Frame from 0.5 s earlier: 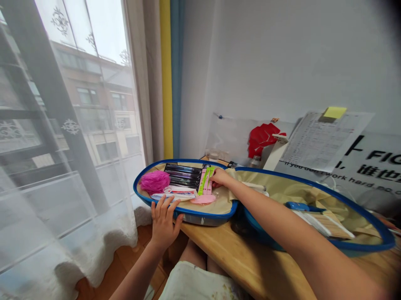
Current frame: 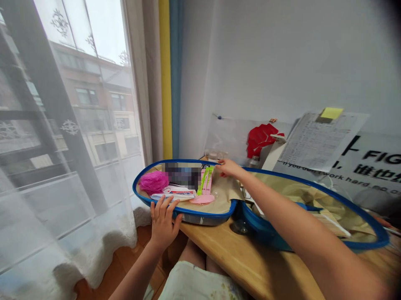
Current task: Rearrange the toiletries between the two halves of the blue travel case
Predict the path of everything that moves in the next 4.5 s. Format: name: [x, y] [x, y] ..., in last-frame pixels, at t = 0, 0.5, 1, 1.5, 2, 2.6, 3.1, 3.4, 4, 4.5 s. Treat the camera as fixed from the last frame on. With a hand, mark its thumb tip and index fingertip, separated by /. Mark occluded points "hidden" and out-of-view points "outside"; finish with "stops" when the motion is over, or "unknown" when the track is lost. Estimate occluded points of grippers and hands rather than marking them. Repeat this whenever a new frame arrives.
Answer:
cream tube: hidden hidden hidden hidden [255, 172] [183, 180] [172, 192] stops
right hand: [215, 167]/[217, 165] [275, 193]/[265, 189] [274, 195]/[265, 188] unknown

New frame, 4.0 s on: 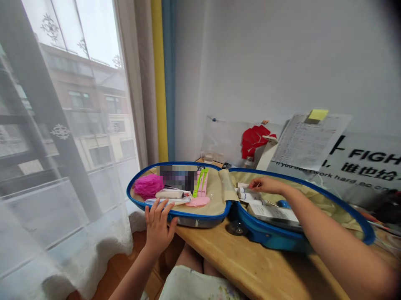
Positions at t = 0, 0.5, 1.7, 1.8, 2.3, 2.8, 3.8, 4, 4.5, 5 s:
white squeeze tube: [252, 197] [245, 196] [220, 173] [205, 174] [172, 186] [170, 188] [177, 192] stops
small white bottle: [246, 191] [246, 191] [246, 191] [246, 191] [246, 191] [246, 191] [245, 198] [244, 198] [243, 174] [186, 175]
right hand: [251, 191]/[250, 190] [244, 204]/[247, 193] [219, 168]/[215, 171] [205, 174]/[202, 176] [180, 187]/[174, 184] [179, 187]/[173, 186] [247, 199]/[246, 197] [247, 200]/[246, 199] [241, 178]/[240, 175] [191, 178]/[190, 174]

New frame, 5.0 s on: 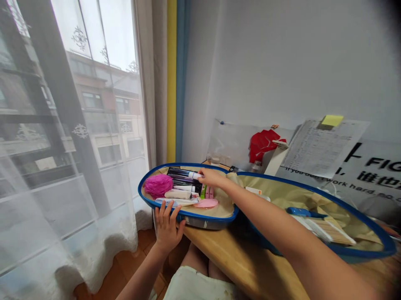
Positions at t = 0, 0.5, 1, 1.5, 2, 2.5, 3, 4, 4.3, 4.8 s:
small white bottle: [195, 176] [183, 185] stops
small clear bottle with white cap: [260, 199] [260, 199] [260, 199] [260, 199] [255, 194] [212, 170] [181, 178] hidden hidden hidden
right hand: [199, 179]/[198, 176] [184, 184]/[185, 181] [202, 174]/[199, 172] [259, 195]/[250, 191] [260, 198]/[256, 195] [216, 174]/[214, 171] [188, 180]/[187, 176] [261, 181]/[253, 181] [265, 193]/[258, 190] [258, 191]/[254, 190]

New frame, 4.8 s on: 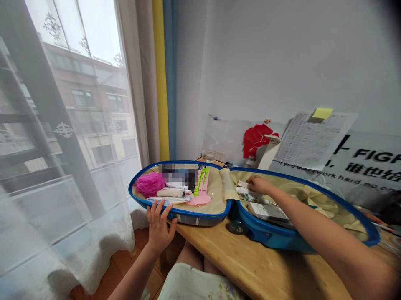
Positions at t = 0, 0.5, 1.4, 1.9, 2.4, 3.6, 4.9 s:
small white and orange box: [245, 184] [211, 180] [201, 191] stops
long white carton: [269, 211] [269, 211] [269, 211] [269, 211] [275, 213] [169, 166] [168, 169]
right hand: [251, 186]/[248, 185] [219, 180]/[217, 176] [210, 178]/[208, 179] [278, 202]/[262, 197] [294, 218]/[274, 207] [177, 169]/[177, 162] unknown

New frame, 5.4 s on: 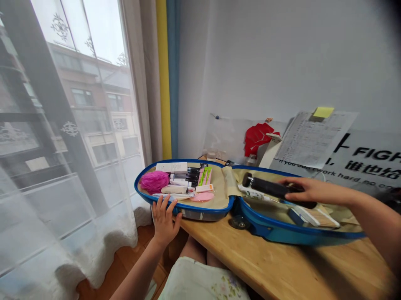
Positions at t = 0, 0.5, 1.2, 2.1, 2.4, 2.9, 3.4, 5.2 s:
tall black bottle: [276, 190] [176, 187] [171, 194] stops
white tube with green print: [253, 189] [253, 189] [253, 189] [245, 187] [250, 185] [209, 169] [177, 184] [178, 186]
left hand: [177, 212]/[176, 200] [178, 211]/[174, 198] [172, 197]/[174, 184] stops
right hand: [285, 195]/[270, 187] [185, 192]/[183, 181] [202, 179]/[199, 169] [256, 191]/[251, 191] [261, 188]/[255, 184] [218, 174]/[215, 169] [185, 188]/[180, 181] [259, 197]/[255, 196]

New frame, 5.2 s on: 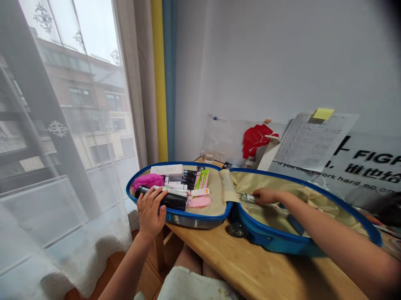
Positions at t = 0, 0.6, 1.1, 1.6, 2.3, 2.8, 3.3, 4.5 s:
small patterned white bottle: [249, 197] [202, 171] [176, 185] [180, 186] stops
blue plastic toiletry item: [289, 206] [289, 206] [289, 206] [288, 206] [288, 205] [274, 177] [173, 174] [169, 179]
right hand: [258, 202]/[254, 200] [208, 175]/[207, 173] [177, 188]/[175, 182] [231, 158]/[227, 157] [292, 201]/[289, 200] [272, 182]/[269, 178] [175, 176]/[176, 171] [249, 186]/[259, 191]

